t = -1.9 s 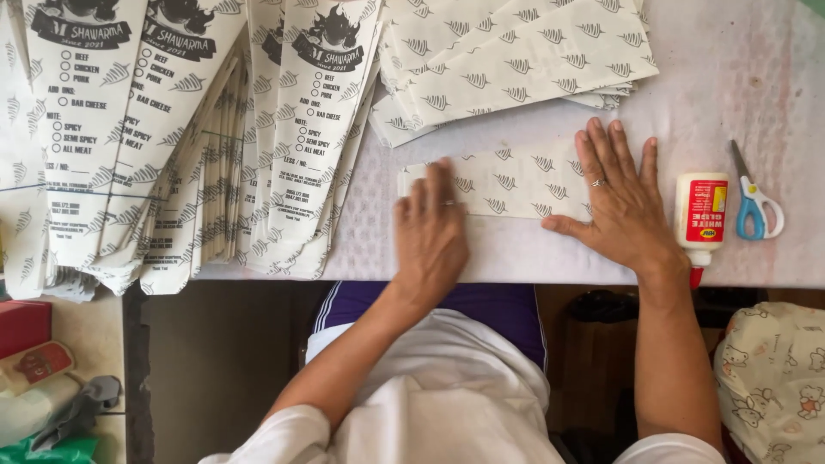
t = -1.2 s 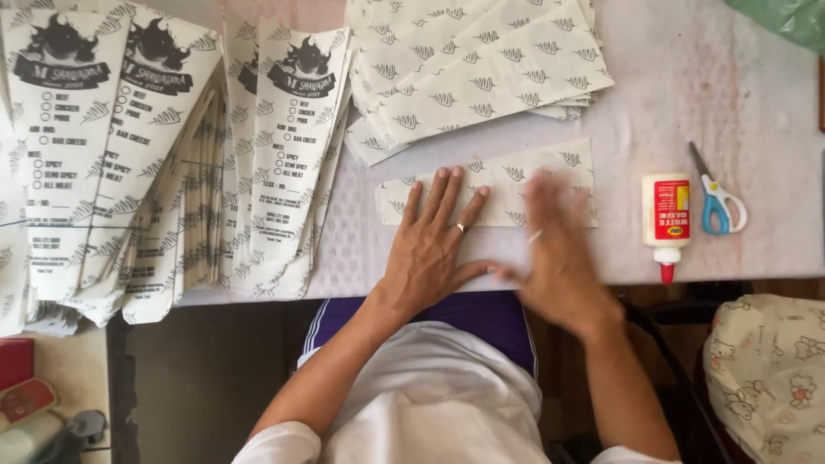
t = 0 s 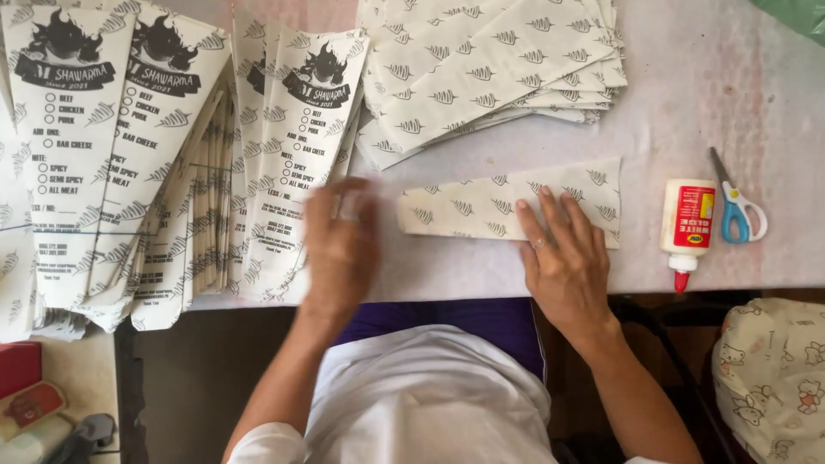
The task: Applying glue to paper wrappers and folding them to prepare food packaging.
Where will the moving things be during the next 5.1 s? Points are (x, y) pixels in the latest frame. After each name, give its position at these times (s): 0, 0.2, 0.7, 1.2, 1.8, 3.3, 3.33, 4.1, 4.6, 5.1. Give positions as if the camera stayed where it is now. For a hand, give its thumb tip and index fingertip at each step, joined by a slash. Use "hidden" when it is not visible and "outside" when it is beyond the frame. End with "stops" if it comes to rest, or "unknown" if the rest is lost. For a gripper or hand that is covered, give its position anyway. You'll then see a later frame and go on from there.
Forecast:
white glue bottle with red label: (687, 224) (687, 224) (750, 241) (676, 269) (686, 242) (698, 216) (704, 217) (696, 220) stops
printed paper shawarma wrapper: (513, 206) (513, 210) (517, 206) (517, 205) (516, 203) (514, 206) (511, 206) (510, 208) (488, 204) (495, 225)
left hand: (357, 202)/(361, 185) (467, 245)/(464, 231) (470, 236)/(469, 226) (454, 231)/(465, 231) (453, 203)/(439, 215) (453, 231)/(458, 233) (452, 234)/(459, 234) (434, 275)/(443, 239) (481, 231)/(474, 184) (485, 310)/(482, 224)
right hand: (523, 237)/(520, 204) (631, 217)/(654, 191) (727, 236)/(741, 231) (649, 271)/(685, 269) (672, 241)/(732, 218) (712, 206)/(723, 225) (712, 206)/(728, 214) (584, 274)/(627, 217) (481, 218)/(484, 167) (559, 131)/(580, 86)

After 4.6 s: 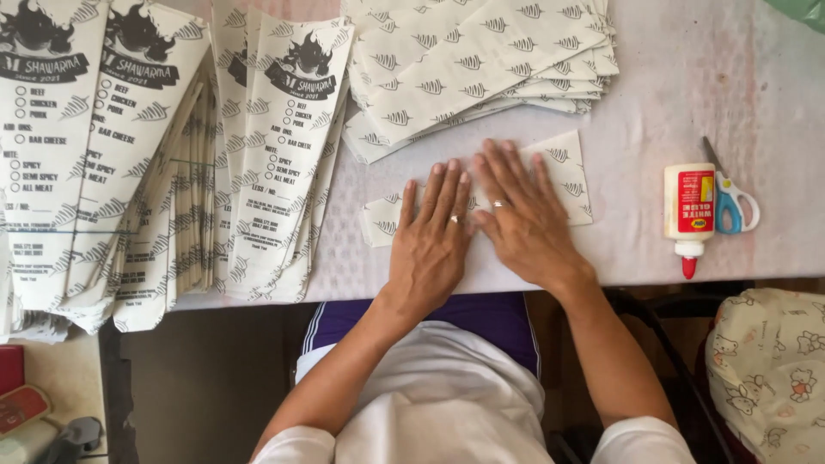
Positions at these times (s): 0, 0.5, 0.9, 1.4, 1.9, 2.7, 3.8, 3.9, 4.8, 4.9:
white glue bottle with red label: (690, 209) (690, 209) (690, 209) (690, 209) (724, 218) (680, 242) (483, 234) (464, 233) (687, 226) (687, 226)
printed paper shawarma wrapper: (480, 196) (487, 217) (454, 198) (282, 155) stops
printed paper shawarma wrapper: (480, 64) (480, 64) (483, 88) (492, 202) (500, 203) (506, 202) (505, 192) (504, 192) (497, 206) (497, 204)
left hand: (473, 223)/(465, 175) (477, 303)/(473, 215) (352, 261)/(371, 247) (316, 178)/(316, 168) (455, 239)/(452, 215) (442, 199)/(430, 203) (435, 183)/(433, 179) (438, 184)/(433, 180) (457, 247)/(463, 242) (457, 248)/(467, 237)
right hand: (473, 210)/(475, 157) (551, 120)/(572, 74) (533, 105)/(496, 72) (557, 220)/(572, 196) (694, 215)/(732, 215) (667, 241)/(712, 239) (473, 246)/(506, 229) (452, 247)/(483, 228) (520, 242)/(512, 228) (506, 256)/(508, 225)

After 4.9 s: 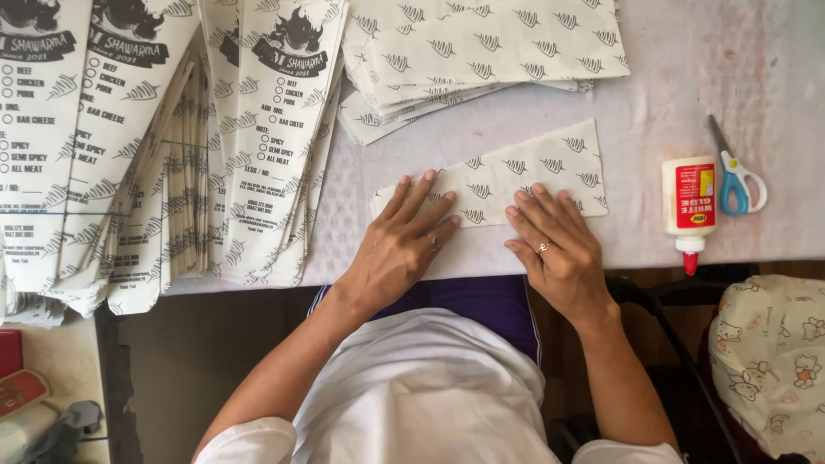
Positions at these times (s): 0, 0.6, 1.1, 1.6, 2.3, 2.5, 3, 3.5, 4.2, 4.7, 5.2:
white glue bottle with red label: (690, 202) (690, 202) (690, 202) (690, 202) (695, 210) (725, 212) (688, 221) (686, 224) (680, 200) (694, 192) (495, 202)
printed paper shawarma wrapper: (494, 184) (493, 182) (499, 219) (298, 114) (282, 135) stops
printed paper shawarma wrapper: (505, 46) (505, 46) (505, 46) (505, 67) (503, 178) (506, 179) (506, 172) (504, 166) (514, 166) (513, 162) (513, 152)
left hand: (453, 230)/(463, 219) (485, 224)/(477, 171) (481, 281)/(479, 211) (269, 166)/(238, 133) (454, 212)/(457, 186) (451, 200)/(453, 189) (468, 218)/(461, 188) (448, 200)/(463, 192) (445, 176)/(438, 186) (449, 166)/(440, 172) (431, 151)/(435, 153)
right hand: (503, 238)/(506, 207) (483, 203)/(485, 152) (575, 119)/(611, 73) (540, 93)/(516, 83) (665, 206)/(706, 203) (722, 201)/(752, 195) (690, 228)/(732, 196) (686, 229)/(726, 225) (673, 196)/(723, 198) (692, 187)/(735, 194) (490, 212)/(524, 196)

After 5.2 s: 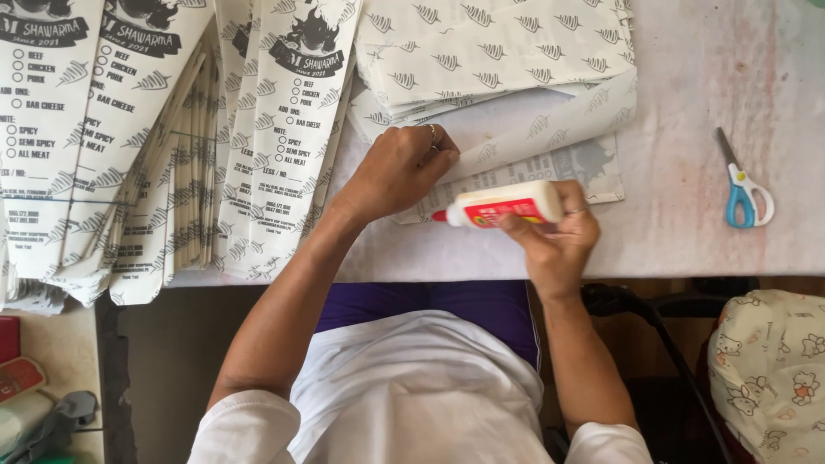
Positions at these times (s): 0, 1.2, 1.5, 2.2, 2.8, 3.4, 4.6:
white glue bottle with red label: (504, 206) (693, 209) stops
printed paper shawarma wrapper: (522, 157) (502, 163) (503, 163) (503, 163) (499, 167) (502, 167) (279, 127)
printed paper shawarma wrapper: (509, 52) (509, 52) (509, 52) (509, 52) (509, 52) (509, 52) (494, 171)
left hand: (441, 153)/(444, 154) (449, 199)/(452, 202) (425, 195)/(432, 199) (460, 230)/(459, 201) (426, 189)/(440, 150) (488, 206)/(500, 159) (258, 141)/(212, 102)
right hand: (498, 216)/(533, 201) (571, 195)/(565, 201) (571, 194)/(565, 201) (538, 224)/(540, 203) (518, 189)/(543, 123) (506, 234)/(538, 152) (541, 192)/(508, 165)

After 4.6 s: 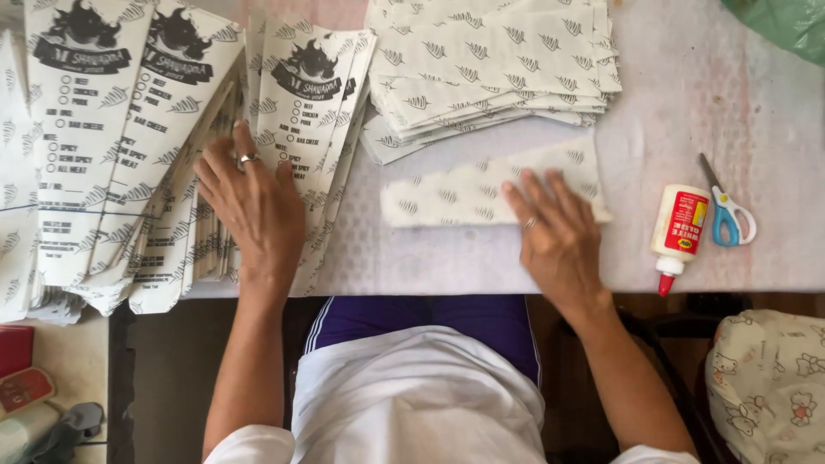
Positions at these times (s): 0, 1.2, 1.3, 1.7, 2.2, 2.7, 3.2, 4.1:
white glue bottle with red label: (678, 228) (587, 232) (607, 234) (699, 238) (579, 230) (475, 224) (678, 213) (681, 217)
printed paper shawarma wrapper: (496, 191) (511, 199) (512, 198) (511, 199) (511, 197) (506, 190) (494, 200) (493, 196)
left hand: (277, 161)/(239, 125) (443, 200)/(439, 204) (443, 199)/(439, 203) (442, 199)/(438, 205) (438, 192)/(436, 195) (437, 193)/(437, 193) (439, 231)/(435, 230) (428, 221)/(432, 228)
right hand: (540, 210)/(509, 185) (571, 238)/(606, 232) (593, 239)/(629, 230) (687, 235)/(732, 246) (566, 237)/(613, 220) (467, 236)/(503, 217) (703, 209)/(725, 186) (556, 231)/(552, 232)

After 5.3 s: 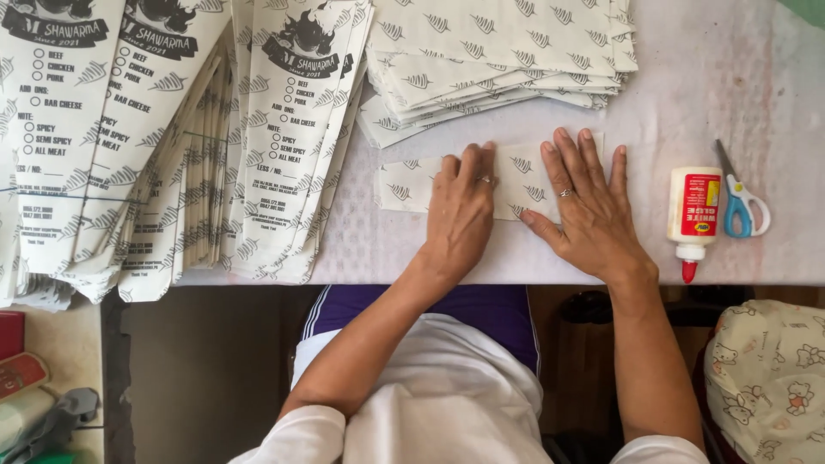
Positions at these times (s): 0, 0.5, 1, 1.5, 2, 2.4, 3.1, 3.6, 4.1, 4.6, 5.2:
white glue bottle with red label: (695, 213) (695, 213) (695, 213) (695, 213) (695, 213) (695, 213) (648, 222) (666, 215) (701, 217) (509, 203) (679, 198)
printed paper shawarma wrapper: (503, 180) (495, 182) (498, 182) (486, 245) (309, 121) (285, 136) stops
printed paper shawarma wrapper: (509, 34) (509, 34) (509, 34) (509, 34) (501, 60) (503, 177) (515, 172) (520, 174) (520, 174) (509, 161) (497, 177)
left hand: (488, 177)/(486, 150) (395, 186)/(402, 150) (501, 265)/(498, 181) (454, 271)/(465, 260) (271, 150)/(227, 118) (462, 218)/(464, 185) (432, 172)/(440, 184) (446, 164)/(438, 173) (444, 163)/(434, 174) (435, 152)/(434, 151) (447, 202)/(446, 202)
right hand: (521, 215)/(546, 144) (494, 228)/(562, 129) (484, 290)/(529, 182) (612, 140)/(642, 92) (565, 107)/(538, 101) (637, 203)/(648, 179) (624, 233)/(664, 215) (644, 217)/(688, 206) (682, 217)/(726, 223) (489, 217)/(533, 200) (701, 188)/(714, 185)

